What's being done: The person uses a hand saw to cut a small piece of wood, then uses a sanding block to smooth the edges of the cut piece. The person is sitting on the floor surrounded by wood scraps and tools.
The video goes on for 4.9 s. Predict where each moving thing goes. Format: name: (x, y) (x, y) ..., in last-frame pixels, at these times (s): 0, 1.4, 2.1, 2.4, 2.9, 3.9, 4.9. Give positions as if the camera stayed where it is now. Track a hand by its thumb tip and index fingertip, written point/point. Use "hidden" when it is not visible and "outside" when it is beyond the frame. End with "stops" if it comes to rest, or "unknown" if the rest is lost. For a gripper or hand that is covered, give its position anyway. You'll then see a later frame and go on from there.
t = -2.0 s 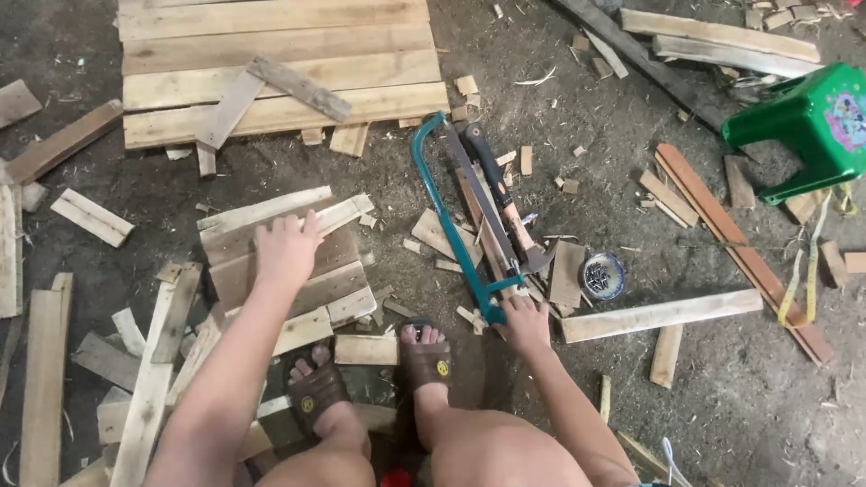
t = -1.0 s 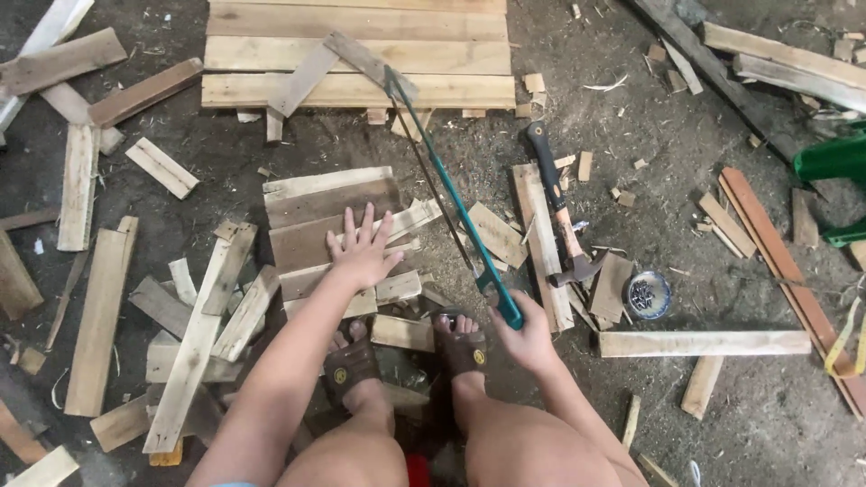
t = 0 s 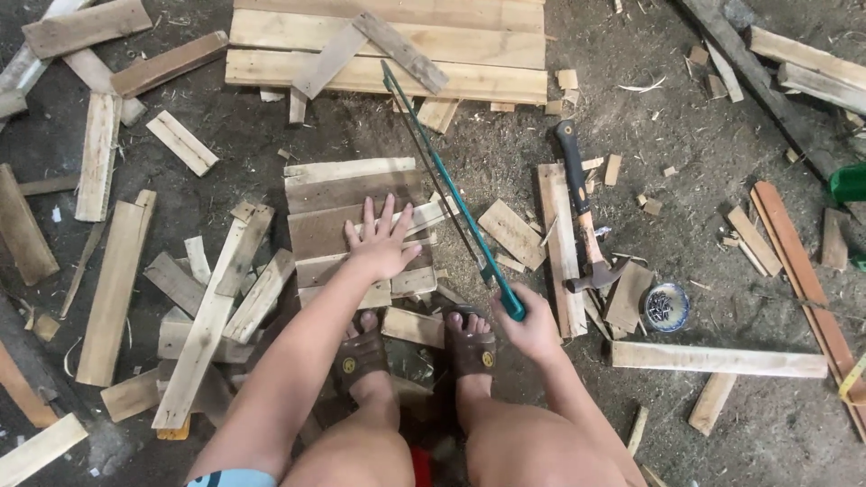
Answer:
teal hacksaw: (449, 193) (466, 222) (470, 222) (470, 221) (463, 207) (478, 236) (454, 190)
left hand: (418, 246)/(409, 209) (414, 233)/(401, 201) (412, 205)/(390, 193) (420, 197)/(391, 167) (421, 196)/(387, 170) (434, 197)/(385, 172) (434, 205)/(387, 179)
right hand: (490, 306)/(494, 298) (496, 337)/(505, 333) (496, 329)/(501, 335) (500, 324)/(504, 333) (505, 296)/(511, 312) (521, 340)/(520, 353) (479, 294)/(485, 303)

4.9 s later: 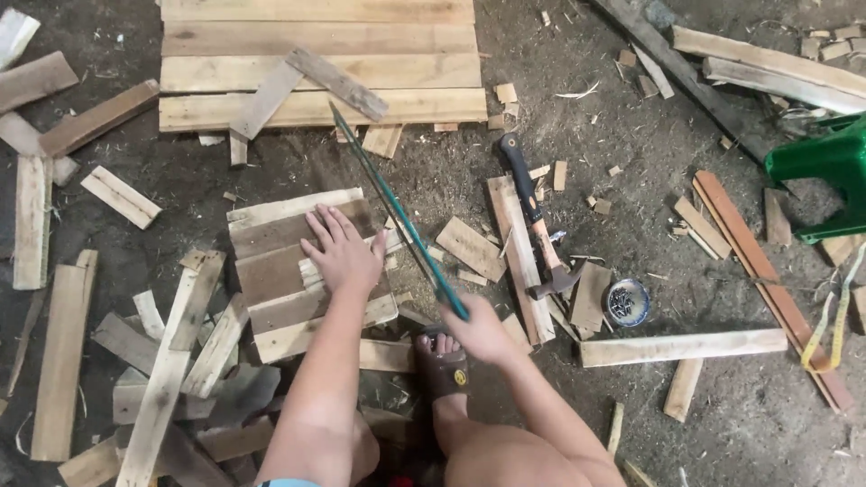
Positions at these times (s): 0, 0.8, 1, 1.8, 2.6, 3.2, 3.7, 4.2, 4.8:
teal hacksaw: (399, 216) (403, 218) (429, 259) (405, 220) (404, 209) (428, 247) (423, 232) (436, 261) (413, 227)
right hand: (435, 317)/(443, 325) (434, 325)/(441, 337) (475, 363)/(486, 380) (447, 322)/(448, 333) (441, 312)/(439, 321) (487, 344)/(493, 351) (476, 312)/(482, 324) (502, 361)/(511, 375) (470, 325)/(482, 337)

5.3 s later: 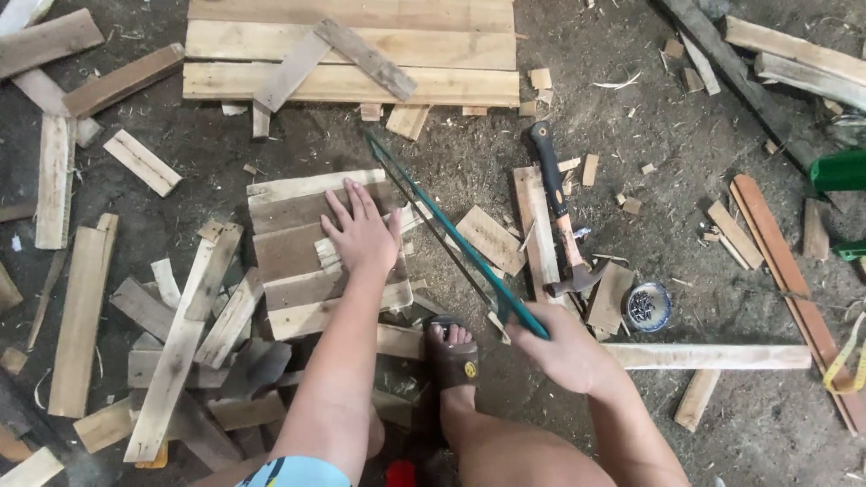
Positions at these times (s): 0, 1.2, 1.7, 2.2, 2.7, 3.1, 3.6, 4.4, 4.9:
teal hacksaw: (455, 237) (442, 203) (433, 194) (419, 199) (435, 195) (447, 199) (480, 197) (477, 206) (465, 213)
short pale wood strip: (372, 233) (372, 236) (372, 234) (369, 235) (373, 235) (379, 232) (365, 232) (358, 238) (355, 243)
left hand: (397, 211)/(357, 186) (396, 210)/(357, 186) (398, 209)/(358, 184) (397, 209)/(357, 184) (398, 210)/(357, 183) (414, 223)/(418, 193) (403, 236)/(424, 227) (338, 173)/(332, 169) (329, 274)/(304, 240)
right hand: (511, 330)/(511, 343) (472, 321)/(478, 332) (472, 317)/(479, 328) (461, 316)/(466, 325) (470, 316)/(473, 325) (472, 319)/(475, 326) (489, 315)/(494, 326) (487, 318)/(492, 328) (471, 330)/(475, 332)

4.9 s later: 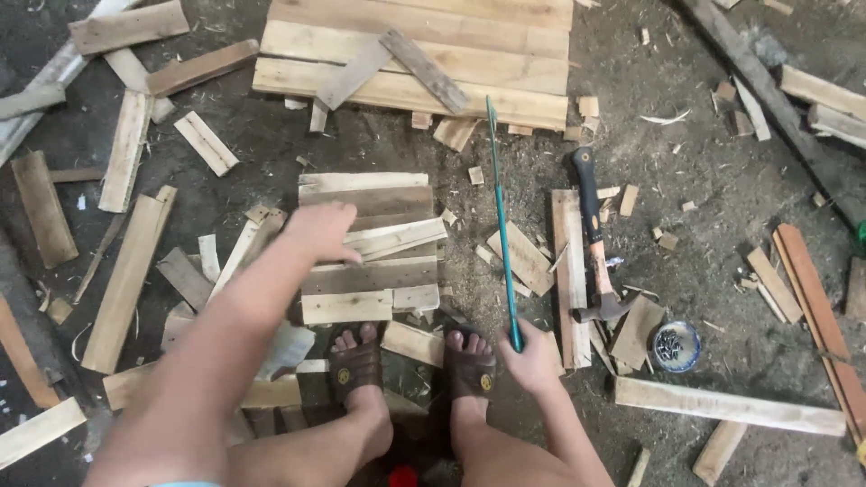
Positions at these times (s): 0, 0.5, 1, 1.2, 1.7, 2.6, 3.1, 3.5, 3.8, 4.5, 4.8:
teal hacksaw: (502, 223) (502, 223) (505, 221) (507, 219) (501, 222) (495, 193) (525, 198) (610, 197) (579, 228) (564, 227) (558, 226)
short pale wood strip: (392, 238) (401, 235) (421, 236) (423, 234) (424, 233) (425, 236) (427, 235) (430, 233) (436, 241) (330, 297) (224, 317)
left hand: (365, 263)/(346, 228) (382, 249)/(374, 239) (399, 241)/(394, 238) (400, 231)/(392, 211) (435, 239)/(420, 208) (439, 245)/(422, 206) (438, 246)/(421, 205) (437, 245)/(420, 204) (441, 245)/(427, 209) (321, 270)/(301, 277) (208, 314)/(203, 342)
right hand: (494, 339)/(498, 341) (492, 333)/(500, 339) (502, 336)/(508, 340) (503, 333)/(509, 340) (497, 336)/(514, 343) (507, 328)/(513, 340) (525, 325)/(529, 337) (573, 311)/(568, 325) (548, 324)/(553, 332) (530, 327)/(543, 333) (523, 322)/(537, 339)

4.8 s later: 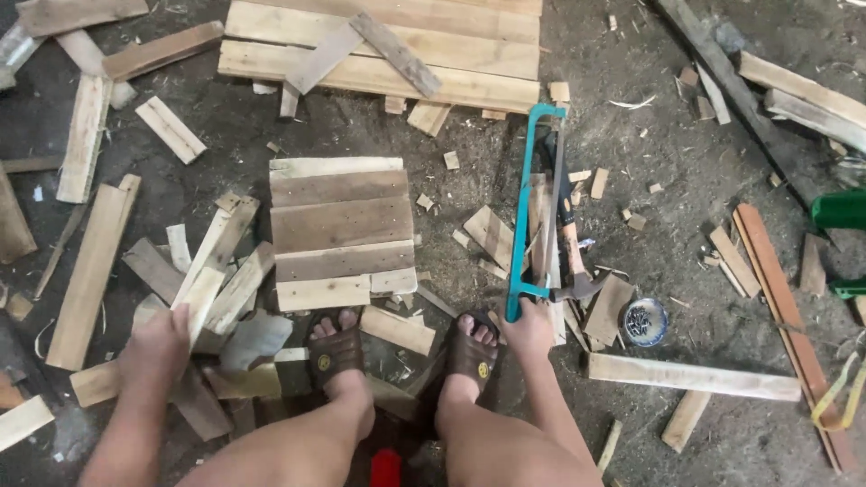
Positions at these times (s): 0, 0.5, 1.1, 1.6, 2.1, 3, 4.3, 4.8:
teal hacksaw: (533, 210) (539, 219) (541, 224) (550, 217) (543, 217) (541, 217) (535, 218) (531, 220)
short pale wood strip: (198, 304) (214, 307) (181, 313) (80, 349) (80, 349) (80, 349) hidden (154, 332)
long pale wood plank: (187, 291) (187, 291) (187, 291) (172, 313) (196, 313) (238, 297) (120, 312) (120, 312)
short weathered wood slat: (230, 235) (230, 235) (230, 235) (230, 235) (229, 246) hidden outside outside
left hand: (181, 306)/(177, 335) (212, 314)/(210, 338) (217, 317)/(212, 331) (205, 307)/(154, 300) (210, 314)/(194, 320) (264, 326)/(257, 314) (286, 331)/(234, 299) (215, 323)/(177, 325)
right hand: (501, 304)/(515, 321) (514, 312)/(529, 312) (497, 322)/(524, 328) (511, 323)/(533, 316) (501, 320)/(528, 314) (500, 322)/(528, 308) (492, 320)/(523, 311) (489, 322)/(520, 313)

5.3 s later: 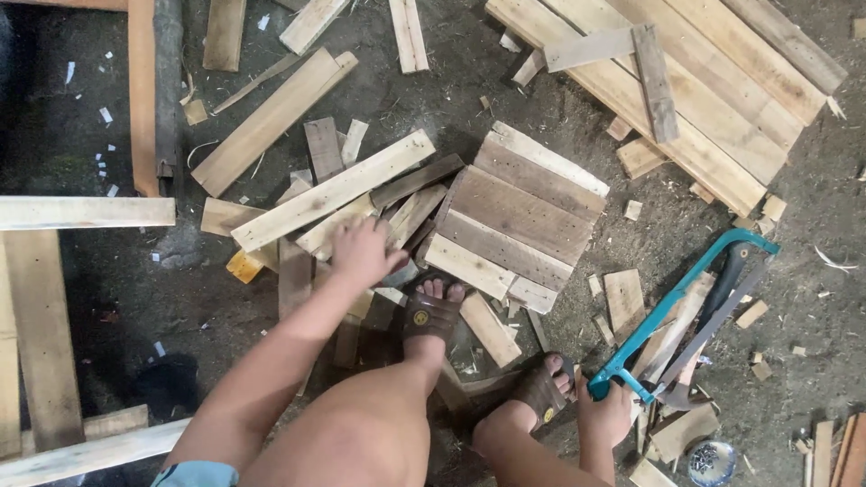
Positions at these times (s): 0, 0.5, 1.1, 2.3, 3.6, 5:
teal hacksaw: (683, 311) (682, 312) (683, 314) (681, 311) (685, 313) (723, 331)
short whitish wood board: (413, 214) (384, 198) (387, 189) stops
flat brown wood block: (294, 279) (294, 279) (294, 279) (328, 200) (341, 197) (359, 204)
left hand: (412, 252)/(385, 233) (346, 221)/(358, 188) (391, 245)/(395, 241) (321, 187)/(316, 170) (270, 169)/(271, 173) (317, 183)/(303, 169)
right hand: (579, 374)/(611, 382) (581, 378)/(612, 383) (582, 378)/(612, 384) (582, 375)/(612, 380) (585, 370)/(600, 390) (664, 424)/(690, 425)

